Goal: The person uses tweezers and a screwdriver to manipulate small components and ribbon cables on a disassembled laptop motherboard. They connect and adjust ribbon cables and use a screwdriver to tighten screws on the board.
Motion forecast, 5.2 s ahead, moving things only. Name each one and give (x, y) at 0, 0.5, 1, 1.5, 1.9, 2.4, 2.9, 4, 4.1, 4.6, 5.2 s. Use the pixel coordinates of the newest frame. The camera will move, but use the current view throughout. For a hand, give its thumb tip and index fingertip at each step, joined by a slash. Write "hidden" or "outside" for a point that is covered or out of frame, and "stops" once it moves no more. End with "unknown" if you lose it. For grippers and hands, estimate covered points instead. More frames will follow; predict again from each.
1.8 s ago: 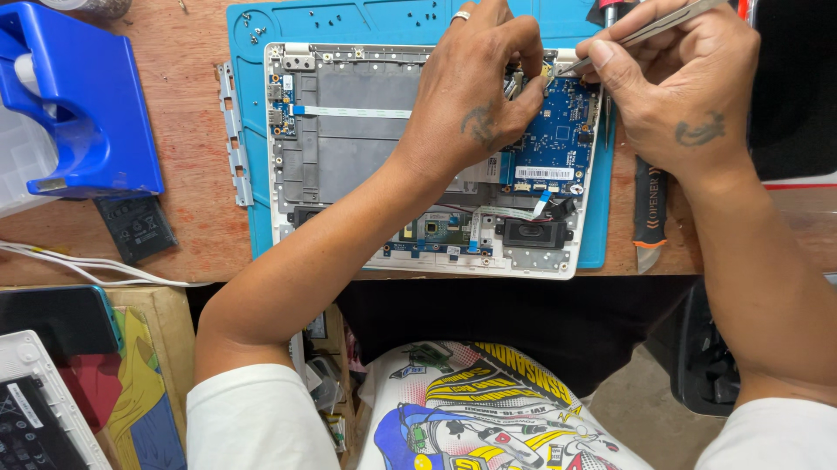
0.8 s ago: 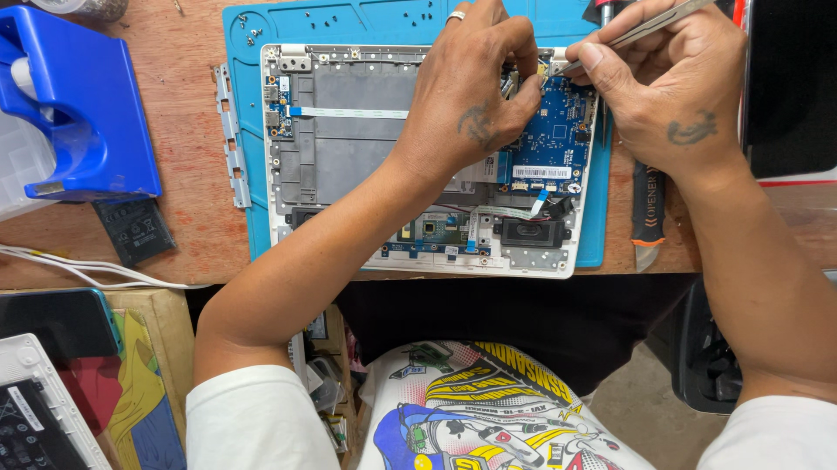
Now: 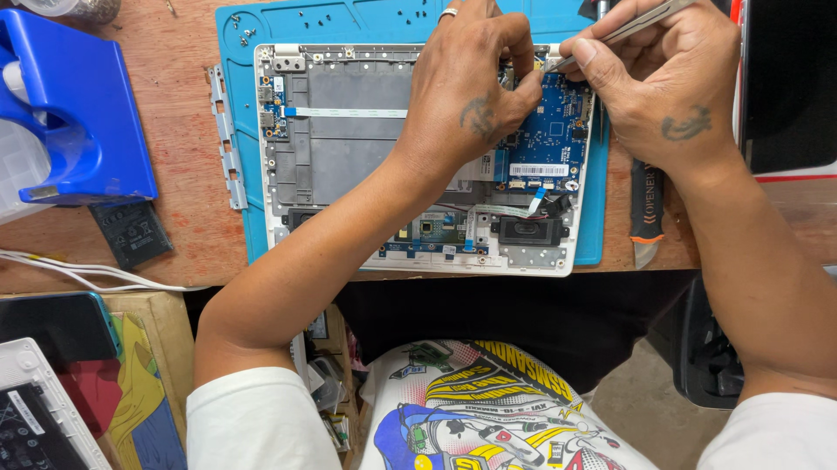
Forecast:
left hand: (542, 76)/(512, 80) (534, 73)/(509, 79) (538, 91)/(526, 82) (539, 92)/(527, 85) (541, 93)/(525, 81) (539, 92)/(525, 86) (541, 103)/(523, 86) (538, 93)/(522, 87) (539, 90)/(522, 87) (529, 71)/(517, 80) (529, 71)/(521, 76)

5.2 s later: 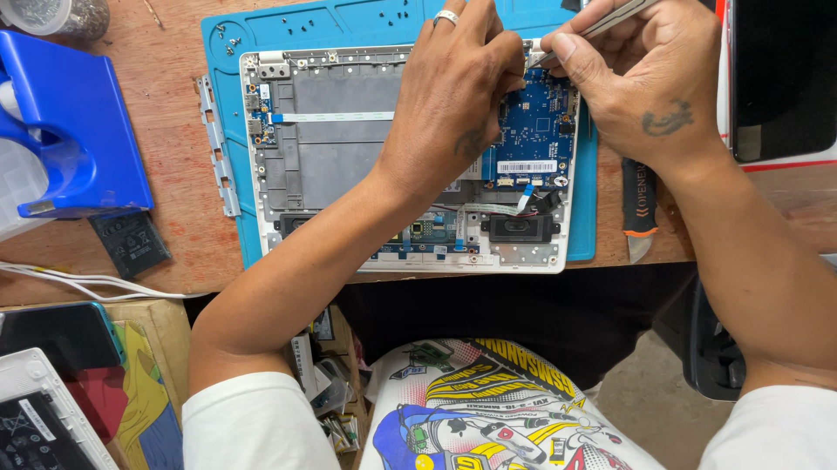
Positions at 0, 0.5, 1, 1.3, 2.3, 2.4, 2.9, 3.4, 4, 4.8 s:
black display cable with silver connector: hidden hidden (495, 78) (494, 78) (494, 79) (493, 79) (489, 78) (488, 77) (488, 76) (473, 72)

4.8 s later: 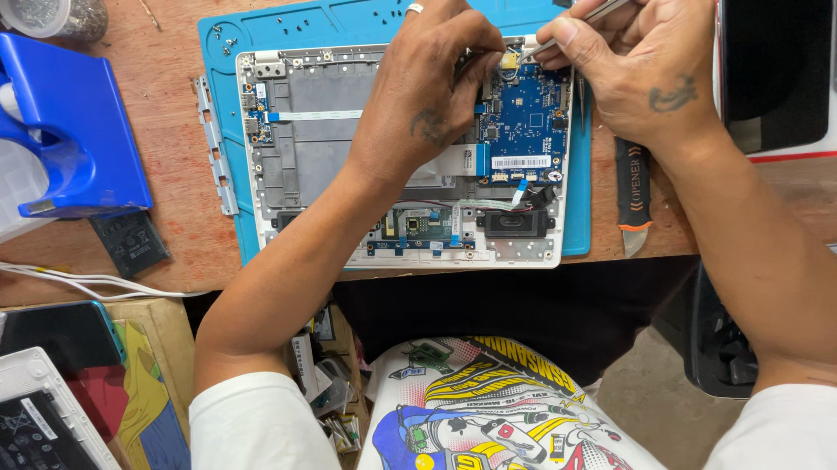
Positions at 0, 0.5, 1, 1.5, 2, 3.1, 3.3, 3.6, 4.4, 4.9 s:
metal tweezers: (602, 12) (624, 25) (621, 24) (617, 22) (610, 24) hidden hidden hidden hidden hidden
black display cable with silver connector: (464, 65) (482, 85) (488, 81) (483, 80) (480, 79) (479, 80) (479, 81) stops
left hand: (501, 57)/(490, 62) (471, 89)/(464, 73) (492, 110)/(491, 63) (494, 99)/(477, 65) (484, 93)/(471, 65) (480, 90)/(468, 69) (487, 91)/(474, 63) (484, 93)/(472, 68) (480, 90)/(475, 63) (490, 91)/(482, 62)
right hand: (565, 24)/(573, 19) (546, 56)/(561, 46) (550, 53)/(565, 44) (562, 46)/(567, 42) (564, 47)/(563, 51) unknown

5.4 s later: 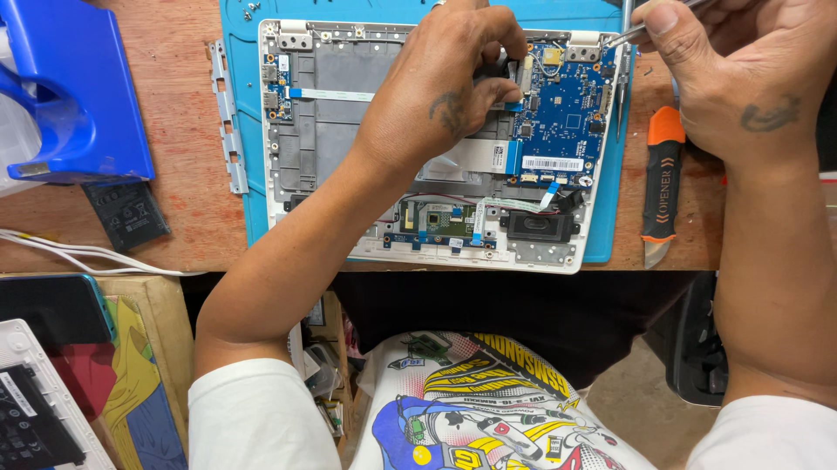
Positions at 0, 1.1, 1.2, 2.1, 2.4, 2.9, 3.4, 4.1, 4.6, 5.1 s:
black display cable with silver connector: (515, 74) (517, 72) (516, 72) (518, 71) (517, 72) (521, 70) (520, 72) (525, 70) (518, 68) (512, 54)
left hand: (525, 87)/(517, 59) (523, 87)/(518, 63) (522, 87)/(515, 61) (523, 92)/(515, 60) (523, 89)/(514, 57) (524, 86)/(518, 56) (520, 75)/(520, 52) (522, 80)/(519, 58) (500, 60)/(496, 49) (522, 86)/(500, 80)

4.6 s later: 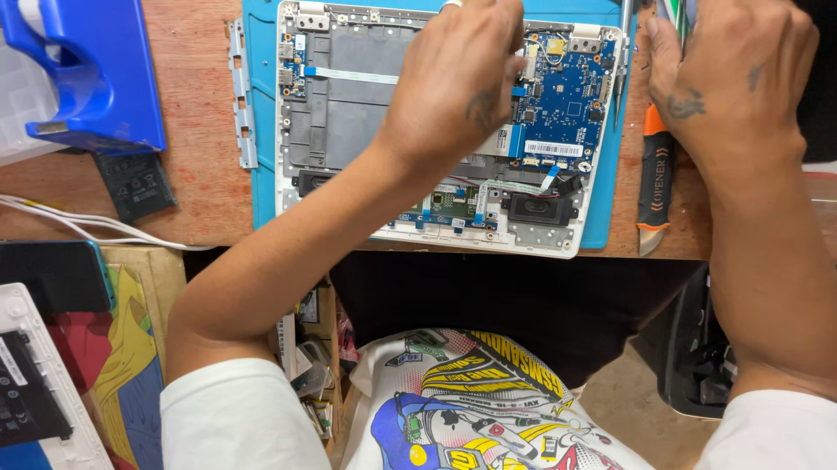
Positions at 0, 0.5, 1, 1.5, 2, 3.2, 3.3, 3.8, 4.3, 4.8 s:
black display cable with silver connector: (526, 63) (521, 48) (516, 54) (524, 59) (524, 60) (517, 57) (518, 58) (512, 59) (502, 55) (503, 51)
left hand: (509, 55)/(506, 43) (530, 79)/(509, 73) (522, 79)/(507, 89) (540, 79)/(519, 95) (539, 79)/(520, 97) (528, 77)/(514, 93) (529, 77)/(516, 93) (494, 98)/(492, 84) (488, 94)/(488, 89) (483, 91)/(483, 88)
right hand: (675, 44)/(698, 37) (558, 33)/(548, 14) (540, 44)/(533, 32) (563, 47)/(537, 28) (551, 46)/(538, 31) (562, 31)/(529, 25) (567, 27)/(516, 22) (545, 59)/(528, 51) (559, 66)/(512, 68) (566, 60)/(521, 63)

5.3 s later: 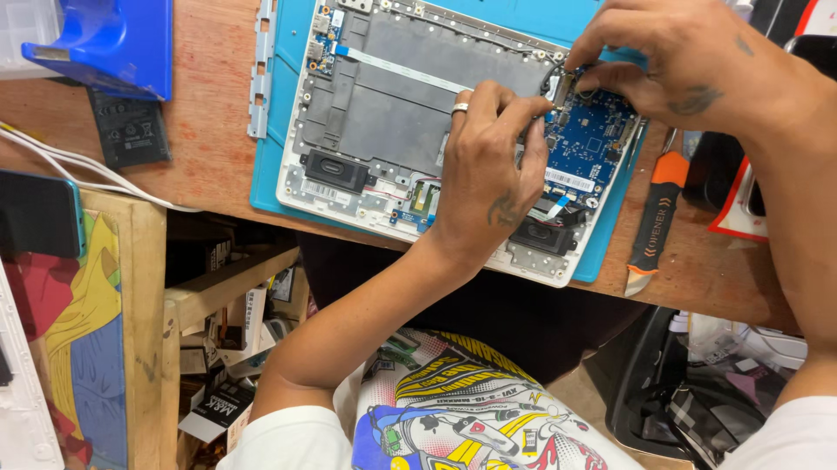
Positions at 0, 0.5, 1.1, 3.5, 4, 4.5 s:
black display cable with silver connector: (557, 87) (554, 87) (550, 88) (560, 114) stops
left hand: (539, 125)/(546, 105) (540, 127)/(547, 106) (546, 130)/(547, 108) (696, 374)/(727, 333) (700, 352)/(753, 316) (539, 103)/(563, 92)

